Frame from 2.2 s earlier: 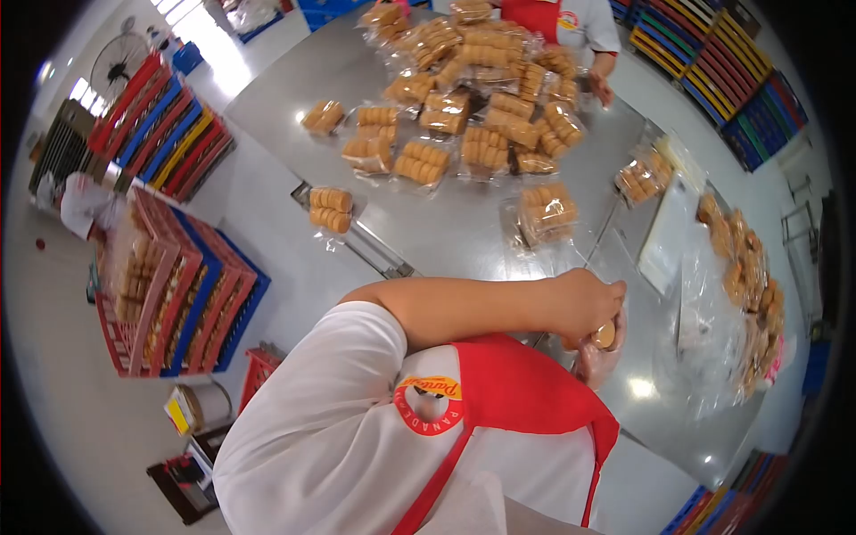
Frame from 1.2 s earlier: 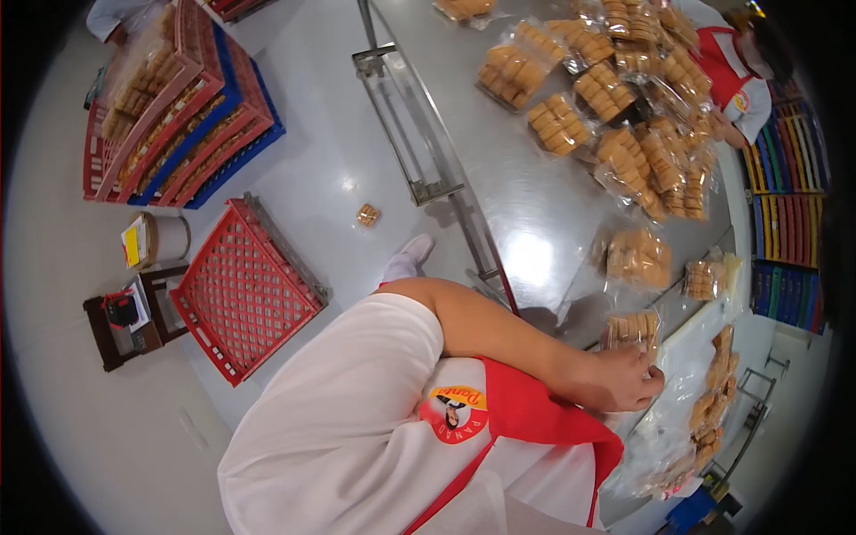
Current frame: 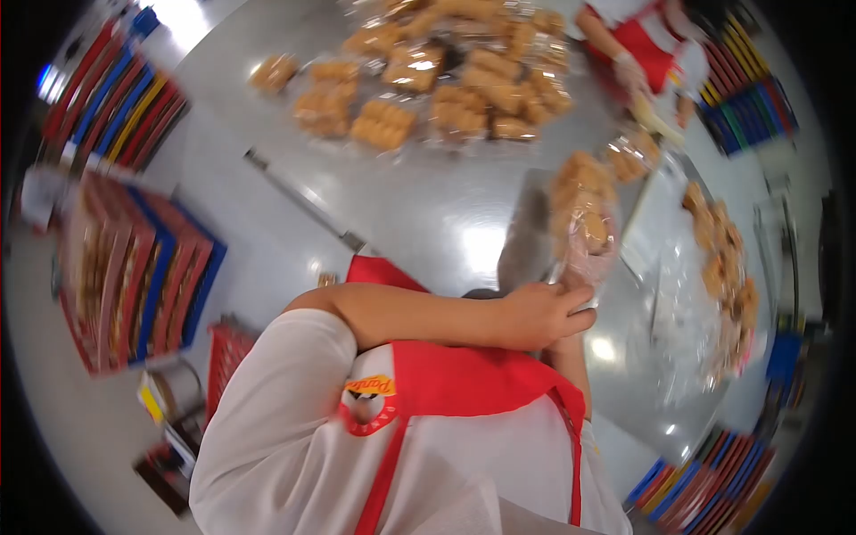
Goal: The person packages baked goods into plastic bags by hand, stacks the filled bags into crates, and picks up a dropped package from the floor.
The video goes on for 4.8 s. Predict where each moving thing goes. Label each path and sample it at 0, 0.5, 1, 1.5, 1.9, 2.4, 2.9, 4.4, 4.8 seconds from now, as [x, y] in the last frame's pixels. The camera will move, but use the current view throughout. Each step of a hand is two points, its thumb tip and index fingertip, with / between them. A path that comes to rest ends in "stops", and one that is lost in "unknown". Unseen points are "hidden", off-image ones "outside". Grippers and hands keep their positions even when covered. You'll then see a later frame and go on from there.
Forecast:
small clear pack of cookies: [326, 280] [326, 280] [326, 280] [326, 280] [327, 282] [329, 278] [279, 303] [198, 415] [329, 379]
long clear bag of cookie packs: [583, 207] [549, 192] stops
left hand: [559, 326]/[582, 315] [432, 351]/[443, 337] [324, 393]/[319, 382] [313, 312]/[313, 312] [323, 294]/[319, 296] [331, 291]/[332, 294] [289, 315]/[290, 317] [187, 451]/[129, 404] [311, 440]/[248, 336]
right hand: [558, 229]/[580, 197] [515, 314]/[505, 293] [331, 241]/[322, 228] [342, 170]/[345, 166] [322, 132]/[328, 127] [325, 142]/[330, 135] [305, 155]/[311, 151] [228, 464]/[170, 390] [392, 488]/[361, 372]

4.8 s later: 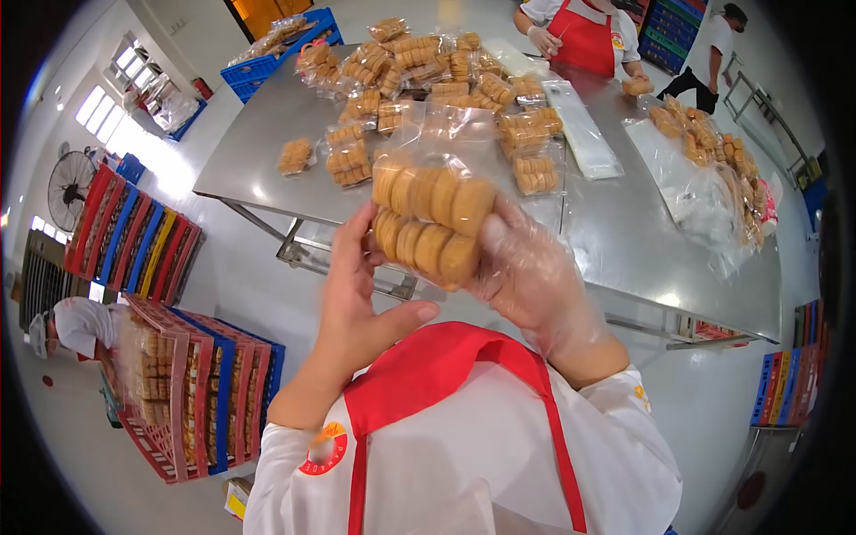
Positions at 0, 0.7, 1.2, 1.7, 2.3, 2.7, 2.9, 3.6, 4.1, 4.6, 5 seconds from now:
small clear pack of cookies: [431, 218] [427, 141] [433, 135] [479, 197] [522, 223] [527, 214] [519, 217] [497, 228] [501, 230] [507, 231] [512, 232]
left hand: [431, 304]/[374, 201] [345, 149]/[444, 125] [344, 116]/[444, 112] [431, 159]/[497, 175] [515, 192]/[513, 193] [519, 194]/[519, 192] [511, 195]/[508, 186] [497, 205]/[499, 208] [487, 212]/[494, 208] [501, 215]/[505, 214] [503, 204]/[502, 202]
right hand: [493, 208]/[448, 179] [529, 168]/[520, 138] [506, 130]/[495, 116] [533, 149]/[522, 148] [551, 198]/[543, 199] [549, 194]/[544, 199] [541, 193]/[539, 201] [517, 204]/[513, 209] [534, 211]/[525, 216] [543, 213]/[536, 219] [536, 209]/[526, 213]

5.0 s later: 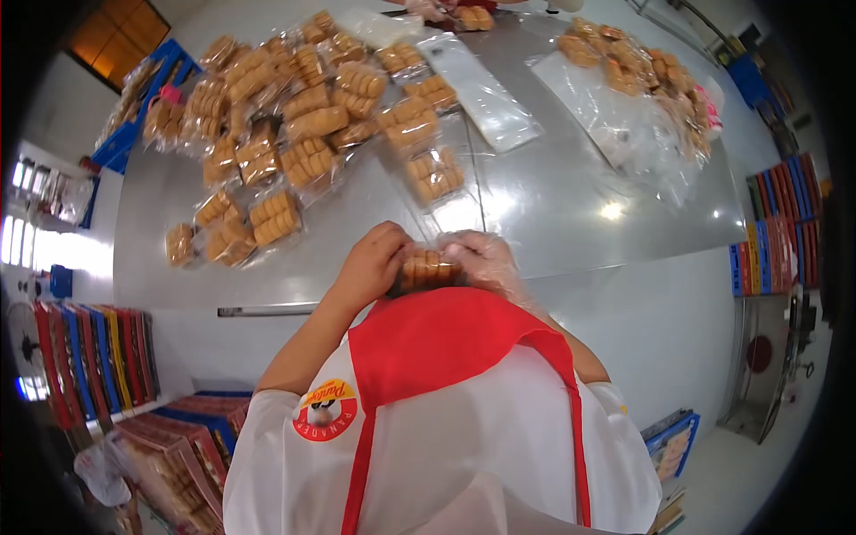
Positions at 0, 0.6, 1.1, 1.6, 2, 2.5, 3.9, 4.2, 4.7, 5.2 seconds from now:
small clear pack of cookies: [428, 269] [422, 269] [423, 273] [422, 271] [418, 254] [527, 230] [518, 217] [522, 195] [518, 207] hidden
long clear bag of cookie packs: [423, 151] [423, 151] [423, 151] [423, 151] [423, 151] [423, 151] [454, 157] [471, 172] [468, 176] [468, 182]
left hand: [406, 248]/[404, 246] [407, 247]/[409, 250] [398, 249]/[397, 257] [407, 263]/[413, 259] [423, 273]/[413, 247] [502, 206]/[512, 223] [496, 221]/[518, 190] [519, 240]/[534, 208] [519, 246]/[532, 218] [530, 257]/[537, 230]
right hand: [447, 246]/[437, 249] [431, 243]/[426, 247] [430, 244]/[424, 241] [439, 261]/[429, 251] [444, 258]/[433, 235] [585, 230]/[540, 187] [498, 228]/[494, 209] [546, 204]/[524, 190] [540, 219]/[518, 206] [526, 220]/[512, 207]

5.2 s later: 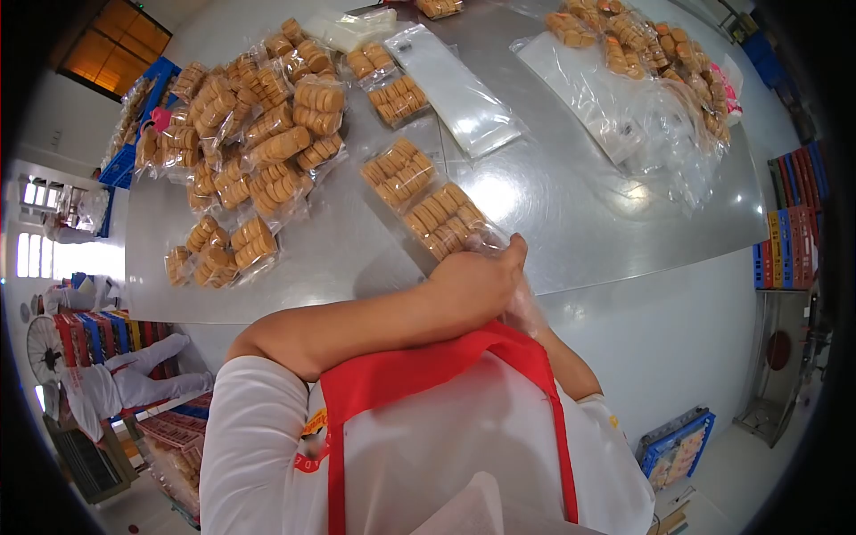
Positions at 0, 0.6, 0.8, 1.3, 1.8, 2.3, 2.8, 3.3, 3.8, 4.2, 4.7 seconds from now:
long clear bag of cookie packs: [428, 203] [409, 189] [421, 211] [405, 246] [379, 286] [375, 298] [169, 352] [136, 253] [144, 248] stops
small clear pack of cookies: [178, 265] [178, 265] [178, 265] [178, 265] [178, 265] [178, 265] [178, 265] [178, 265] [194, 243] [280, 325] [280, 325]
left hand: [496, 289]/[508, 255] [413, 143]/[437, 93] [351, 131]/[333, 69] [377, 259]/[350, 174] [355, 248]/[338, 197] [317, 321]/[318, 267] [105, 370]/[104, 334] [134, 275]/[127, 259] [196, 260]/[184, 245] [243, 221]/[234, 203] [445, 171]/[435, 141]
right hand: [492, 246]/[481, 227] [417, 205]/[437, 199] [356, 128]/[383, 127] [322, 245]/[364, 227] [360, 316]/[374, 293] [348, 386]/[334, 359] [334, 266]/[337, 274] [320, 264]/[331, 260] [266, 277]/[272, 247] [426, 223]/[426, 223] [443, 204]/[437, 204]

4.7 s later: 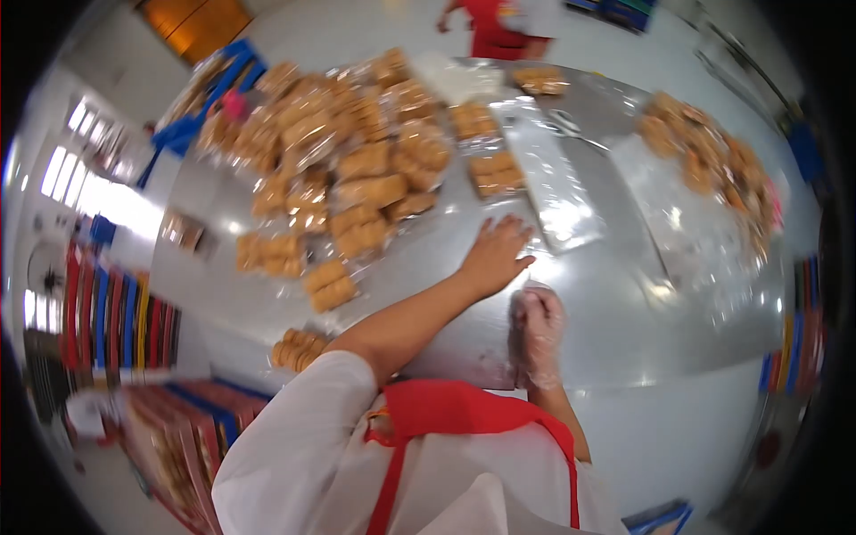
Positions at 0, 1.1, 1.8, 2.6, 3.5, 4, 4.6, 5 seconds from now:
small clear pack of cookies: [297, 350] [297, 350] [297, 350] [297, 350] [233, 373] [161, 371] [196, 432] [237, 461]
left hand: [530, 262]/[527, 229] [386, 464]/[394, 461] [200, 452]/[195, 452] [210, 486]/[203, 486] [214, 487]/[212, 487] [201, 470]/[197, 470] [212, 448]/[182, 440] [234, 479]/[209, 462]
right hand: [526, 296]/[519, 294] [315, 392]/[306, 393] [309, 376]/[314, 379] [288, 352]/[293, 339] [227, 365]/[231, 370] [153, 349]/[156, 367] [188, 440]/[184, 419] [222, 467]/[221, 441]

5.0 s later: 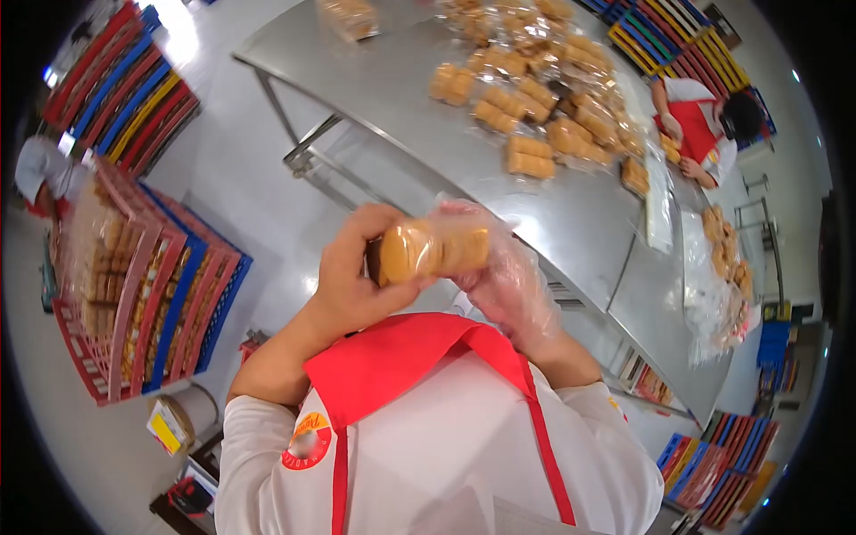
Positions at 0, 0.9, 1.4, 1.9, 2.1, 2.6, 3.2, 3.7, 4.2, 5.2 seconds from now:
small clear pack of cookies: [431, 250] [621, 217] [595, 220] [594, 194] stops
left hand: [424, 275]/[402, 228] [634, 218]/[643, 188] [625, 198]/[624, 183] [532, 191]/[547, 173] [546, 192]/[561, 182] [648, 248]/[657, 236] [638, 262]/[639, 248] [614, 302]/[619, 285] [658, 224]/[658, 220] [680, 222]/[667, 236]
right hand: [475, 235]/[445, 208] [641, 228]/[656, 197] [627, 204]/[619, 203] [634, 239]/[630, 241] [620, 249]/[619, 248] [666, 306]/[659, 304] [673, 300]/[675, 295] [655, 256]/[661, 240] [629, 289]/[621, 275] [679, 248]/[679, 251]

